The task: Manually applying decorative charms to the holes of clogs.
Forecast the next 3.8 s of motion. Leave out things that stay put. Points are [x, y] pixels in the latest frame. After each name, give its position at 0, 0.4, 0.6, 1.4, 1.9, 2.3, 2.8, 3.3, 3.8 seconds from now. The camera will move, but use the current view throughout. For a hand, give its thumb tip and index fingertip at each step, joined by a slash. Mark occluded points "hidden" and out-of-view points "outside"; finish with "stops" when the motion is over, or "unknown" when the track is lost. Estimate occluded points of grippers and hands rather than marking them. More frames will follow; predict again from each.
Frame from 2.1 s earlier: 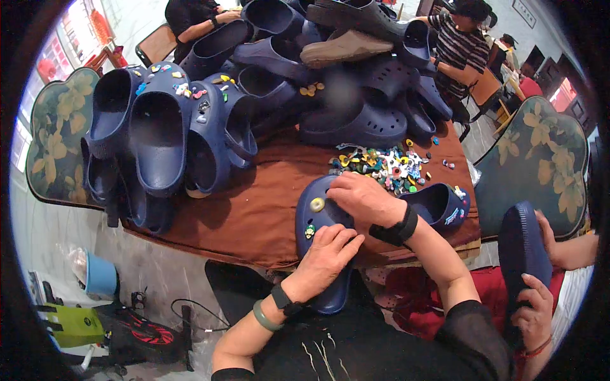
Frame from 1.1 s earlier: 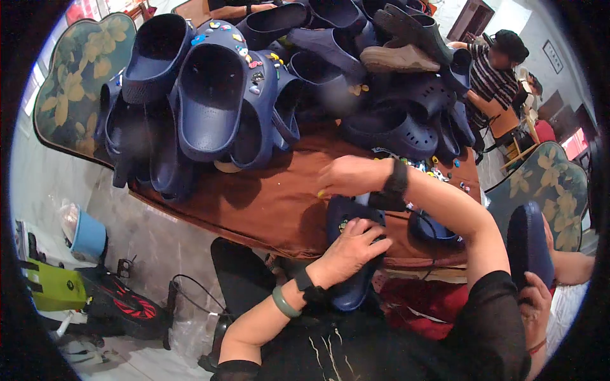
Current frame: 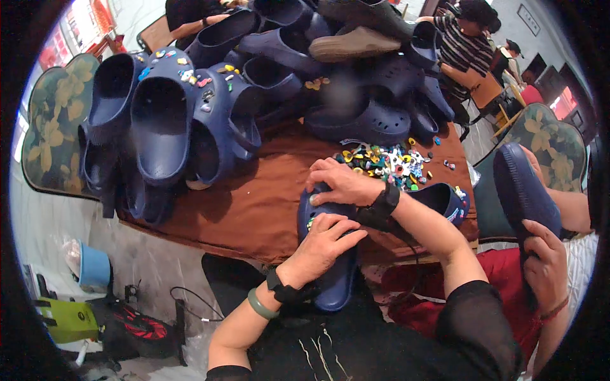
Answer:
navy blue clog: [329, 243] [320, 234] stops
round yellow charm: [314, 199] [301, 194] stops
small white charm: hidden hidden hidden hidden [360, 183] [339, 212] [331, 213] [339, 213] [339, 213]
left hand: [341, 246]/[362, 233] [321, 245]/[342, 232] [323, 243]/[343, 227] [343, 278]/[351, 237] [341, 278]/[349, 240] stops
right hand: [313, 205]/[312, 193] [349, 169]/[350, 162] [365, 165]/[363, 161] [368, 169]/[367, 164] [358, 188]/[357, 182] [338, 211]/[337, 213] [330, 216]/[334, 209] [357, 199]/[356, 193] [349, 192]/[350, 184]

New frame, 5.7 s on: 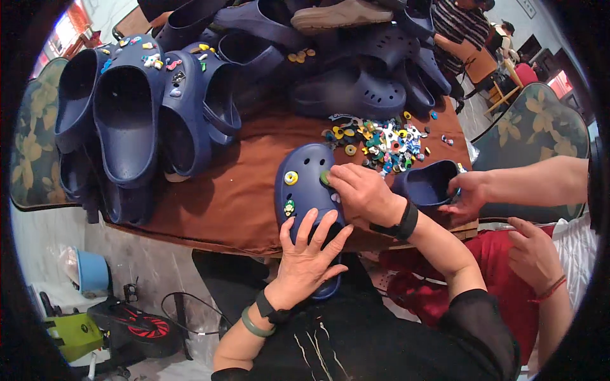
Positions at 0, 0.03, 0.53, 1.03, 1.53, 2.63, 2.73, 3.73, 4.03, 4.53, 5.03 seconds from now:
navy blue clog: [310, 217] [309, 217] [310, 218] [307, 221] [310, 220] [314, 223] [315, 223] [307, 226] [308, 226] [316, 224] [322, 225]
green charm: [325, 178] [323, 179] [306, 180] [328, 175] stops
right hand: [340, 196]/[332, 178] [339, 199]/[330, 179] [316, 192]/[305, 177] [334, 182]/[332, 171] [339, 190]/[330, 179] [365, 162]/[360, 156] [369, 153]/[366, 149] [314, 169]/[309, 164] [307, 166]/[301, 161] [352, 142]/[351, 136] [375, 176]/[373, 168]

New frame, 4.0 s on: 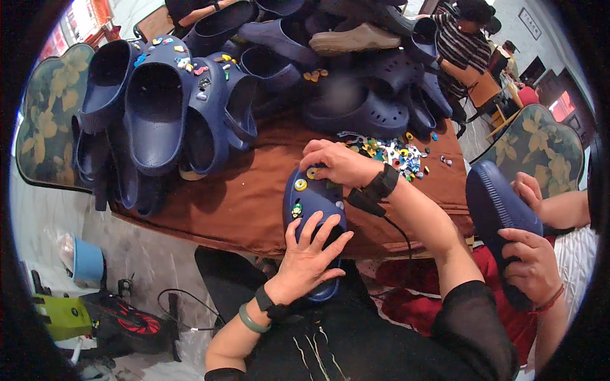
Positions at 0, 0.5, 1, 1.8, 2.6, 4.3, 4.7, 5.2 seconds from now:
navy blue clog: [314, 227] [317, 224] [319, 224] [314, 225] [383, 228] [431, 202] stops
navy blue clog with red charm: hidden hidden hidden hidden [471, 192] [312, 234] [309, 229] [315, 227]
round yellow charm: [300, 185] [300, 185] [300, 185] [300, 185] [382, 181] [437, 166] stops
green charm: [331, 186] [331, 186] [331, 186] [331, 186] [406, 189] [453, 180] stops
round yellow charm: [313, 173] [312, 170] [312, 170] [312, 170] [391, 173] [445, 163] stops
small pale charm: hidden hidden [375, 185] [326, 174] [406, 179] [452, 173] stops
left hand: [341, 273]/[349, 235] [338, 273]/[346, 236] [336, 271]/[347, 234] [339, 273]/[349, 235] [356, 266]/[356, 230] [285, 239]/[282, 208] [276, 224]/[283, 193] [309, 249]/[310, 212]
right hand: [314, 176]/[308, 171] [356, 156]/[356, 151] [375, 190]/[374, 182] [344, 189]/[330, 176] [397, 235]/[409, 203] [338, 262]/[343, 255] [368, 177]/[365, 171] [345, 207]/[341, 201]

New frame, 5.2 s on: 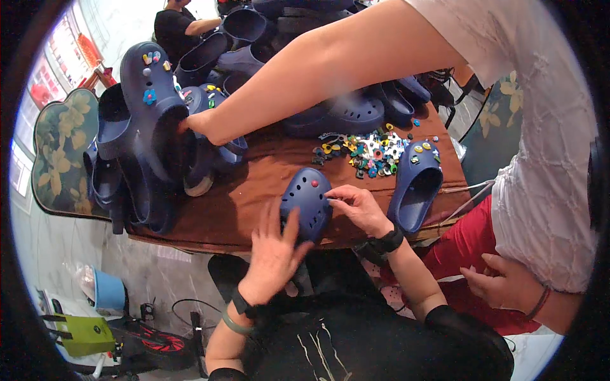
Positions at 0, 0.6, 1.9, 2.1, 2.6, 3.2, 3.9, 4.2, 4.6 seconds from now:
black and white charm: hidden hidden [303, 194] [284, 203] stops
yellow ring charm: hidden hidden hidden hidden hidden [333, 146] [292, 189] stops
left hand: [300, 243]/[294, 207] [310, 264]/[301, 221] [316, 265]/[297, 225] [316, 264]/[298, 225] unknown
right hand: [330, 201]/[327, 196] [317, 198]/[323, 179] [308, 193]/[306, 191] [288, 202]/[290, 197] [287, 207]/[287, 204] [337, 152]/[333, 145] [306, 194]/[298, 186] [304, 187]/[300, 182] [299, 191]/[297, 184]

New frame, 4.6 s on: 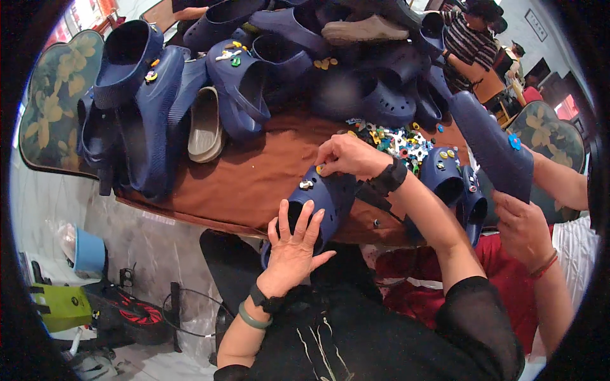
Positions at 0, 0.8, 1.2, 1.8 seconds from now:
small dark gray charm: [376, 224] [375, 217] [342, 215] [333, 218]
right hand: [322, 175]/[320, 166] [375, 217]/[375, 209] [342, 217]/[339, 210] [331, 227]/[331, 217]

